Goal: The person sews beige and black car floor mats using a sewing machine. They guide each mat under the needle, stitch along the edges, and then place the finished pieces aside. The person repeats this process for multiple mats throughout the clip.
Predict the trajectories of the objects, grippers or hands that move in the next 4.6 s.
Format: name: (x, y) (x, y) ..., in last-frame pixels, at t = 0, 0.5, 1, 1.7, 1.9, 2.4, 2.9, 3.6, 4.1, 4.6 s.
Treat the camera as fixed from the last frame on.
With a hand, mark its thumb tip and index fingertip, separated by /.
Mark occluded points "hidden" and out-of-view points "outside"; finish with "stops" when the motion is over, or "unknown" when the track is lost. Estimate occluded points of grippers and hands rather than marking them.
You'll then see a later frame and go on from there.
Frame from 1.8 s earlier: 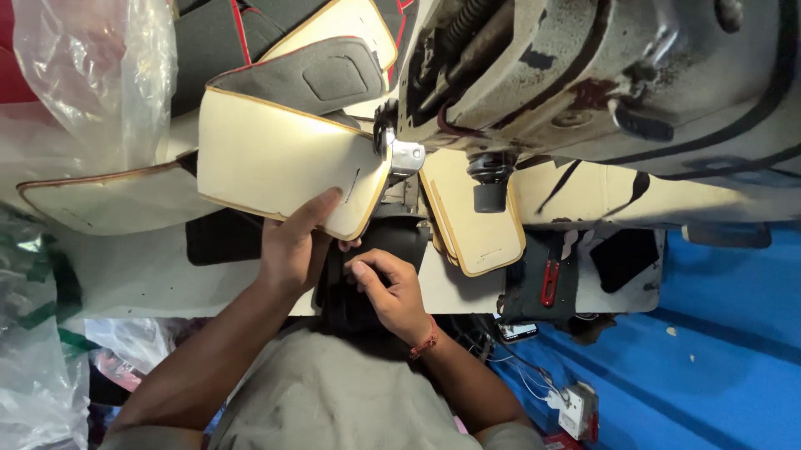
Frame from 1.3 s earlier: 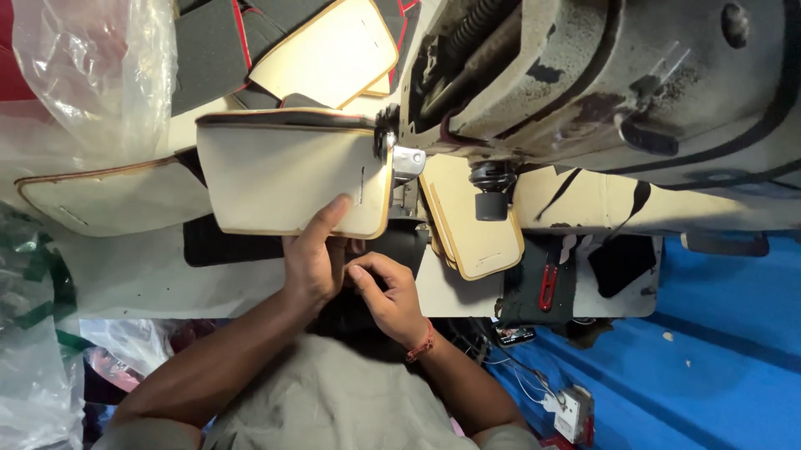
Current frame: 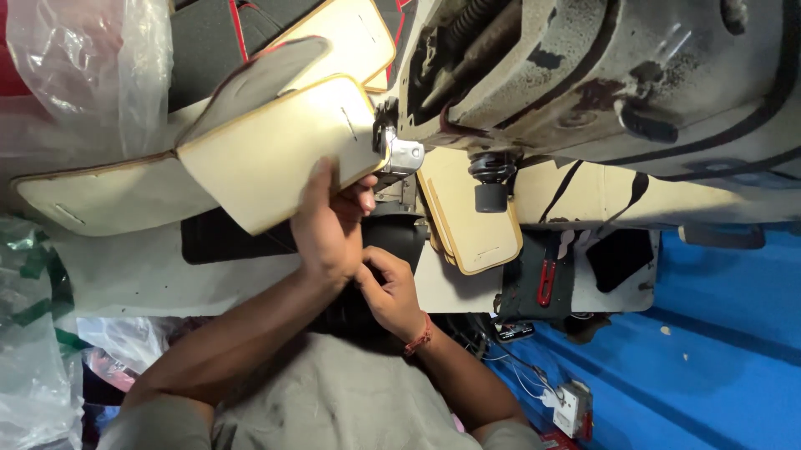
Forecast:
beige and black multi-panel mat: (269, 153) (271, 181) (286, 180) (306, 193) (313, 196) (317, 200) (318, 190) (319, 196) (318, 200) (319, 178)
left hand: (320, 163)/(350, 167) (381, 250)/(384, 224) (226, 117)/(216, 118) (306, 175)/(295, 146) (307, 183)/(294, 161) (334, 217)/(305, 176) (334, 205)/(328, 163) (339, 206)/(346, 180) (346, 215)/(350, 189) (334, 193)/(306, 151)
right hand: (357, 268)/(353, 267) (354, 278)/(351, 270) (357, 266)/(350, 270) (366, 269)/(353, 251) (367, 268)/(347, 254) (391, 262)/(367, 257) (391, 252)/(373, 252) (385, 268)/(366, 262) (396, 267)/(382, 268) (392, 236)/(379, 244)

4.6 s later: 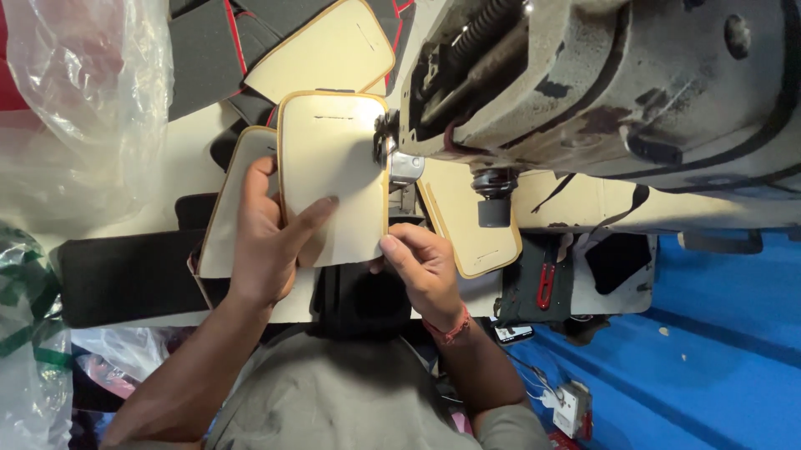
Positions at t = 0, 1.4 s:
beige and black multi-panel mat: (313, 185) (312, 134)
left hand: (328, 200)/(299, 158) (331, 113)/(308, 70)
right hand: (387, 242)/(374, 250) (626, 238)/(668, 233)

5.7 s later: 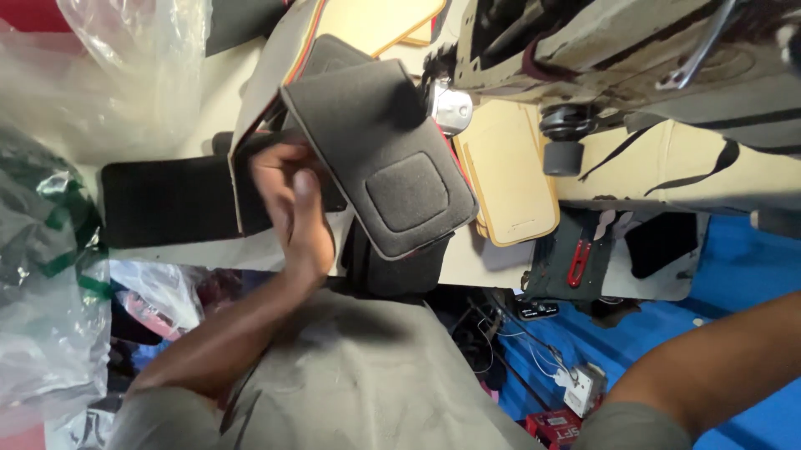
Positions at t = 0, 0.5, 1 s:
beige and black multi-panel mat: (357, 156) (356, 138) (354, 133)
left hand: (313, 176)/(300, 149) (360, 118)/(341, 65) (364, 113)/(344, 46)

